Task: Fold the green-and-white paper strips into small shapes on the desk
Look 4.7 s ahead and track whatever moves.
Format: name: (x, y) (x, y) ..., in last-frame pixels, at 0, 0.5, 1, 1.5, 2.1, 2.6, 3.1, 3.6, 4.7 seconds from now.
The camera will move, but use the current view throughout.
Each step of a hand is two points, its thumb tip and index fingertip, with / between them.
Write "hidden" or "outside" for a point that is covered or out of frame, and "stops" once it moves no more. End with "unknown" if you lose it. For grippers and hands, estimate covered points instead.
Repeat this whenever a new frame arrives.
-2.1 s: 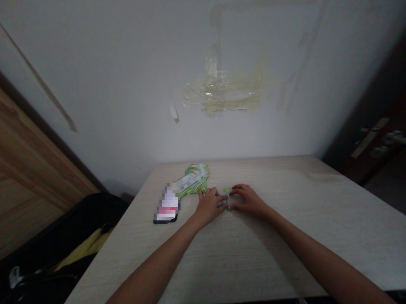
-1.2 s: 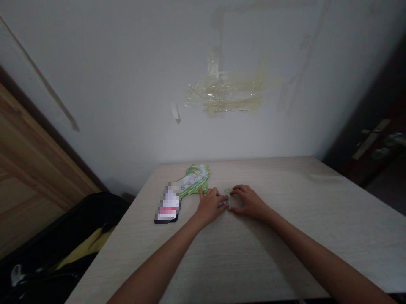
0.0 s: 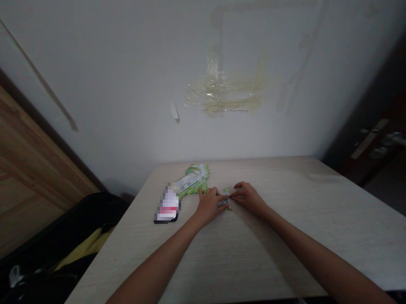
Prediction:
right hand: (233, 197)/(230, 197) (232, 193)/(228, 191) (233, 194)/(228, 189) (231, 197)/(229, 194) (232, 204)/(229, 194) (232, 209)/(228, 194) (234, 203)/(232, 203) (233, 196)/(230, 195) (232, 197)/(230, 195)

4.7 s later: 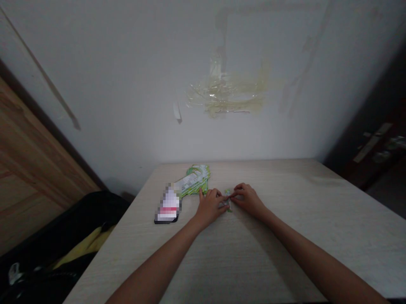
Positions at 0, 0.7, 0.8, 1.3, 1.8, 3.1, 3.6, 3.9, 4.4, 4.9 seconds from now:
right hand: (233, 199)/(230, 197) (233, 207)/(230, 197) (232, 209)/(230, 197) (233, 210)/(230, 198) (234, 201)/(231, 201) (233, 198)/(230, 196) (231, 198)/(231, 196) (232, 201)/(231, 197) (233, 210)/(231, 197) (234, 207)/(231, 200)

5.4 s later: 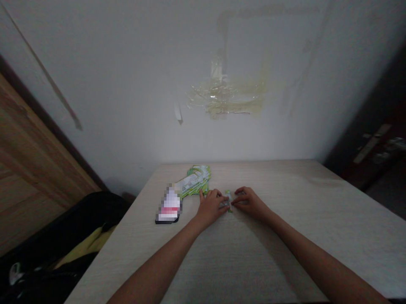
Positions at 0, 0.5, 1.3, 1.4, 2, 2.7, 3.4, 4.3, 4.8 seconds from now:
right hand: (235, 205)/(233, 204) (235, 200)/(231, 199) (234, 198)/(230, 190) (234, 197)/(230, 190) (235, 198)/(231, 189) (234, 197)/(233, 198) (237, 197)/(237, 198) (234, 200)/(231, 198) (234, 199)/(231, 198)

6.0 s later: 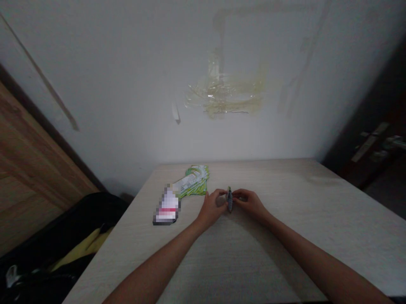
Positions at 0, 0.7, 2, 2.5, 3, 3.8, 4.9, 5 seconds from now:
right hand: (233, 199)/(230, 196) (239, 197)/(234, 194) (240, 196)/(236, 194) (240, 194)/(237, 193) (237, 195)/(234, 193) (235, 195)/(233, 196) (234, 201)/(234, 199) (234, 202)/(233, 200)

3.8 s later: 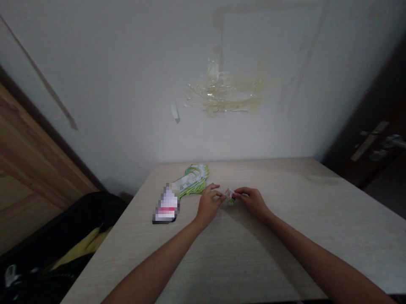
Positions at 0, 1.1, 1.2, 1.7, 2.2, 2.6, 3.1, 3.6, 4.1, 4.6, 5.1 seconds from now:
left hand: (224, 197)/(224, 198) (224, 203)/(224, 200) (226, 202)/(226, 198) (229, 204)/(229, 199) (231, 205)/(228, 199) (231, 205)/(230, 199) (231, 205)/(227, 197) (227, 202)/(226, 202) stops
right hand: (234, 194)/(232, 195) (233, 200)/(233, 198) (233, 201)/(232, 199) (234, 202)/(231, 201) (235, 202)/(232, 201) (236, 201)/(234, 201) (234, 203)/(235, 201) (235, 199)/(233, 195) (234, 203)/(232, 197) stops

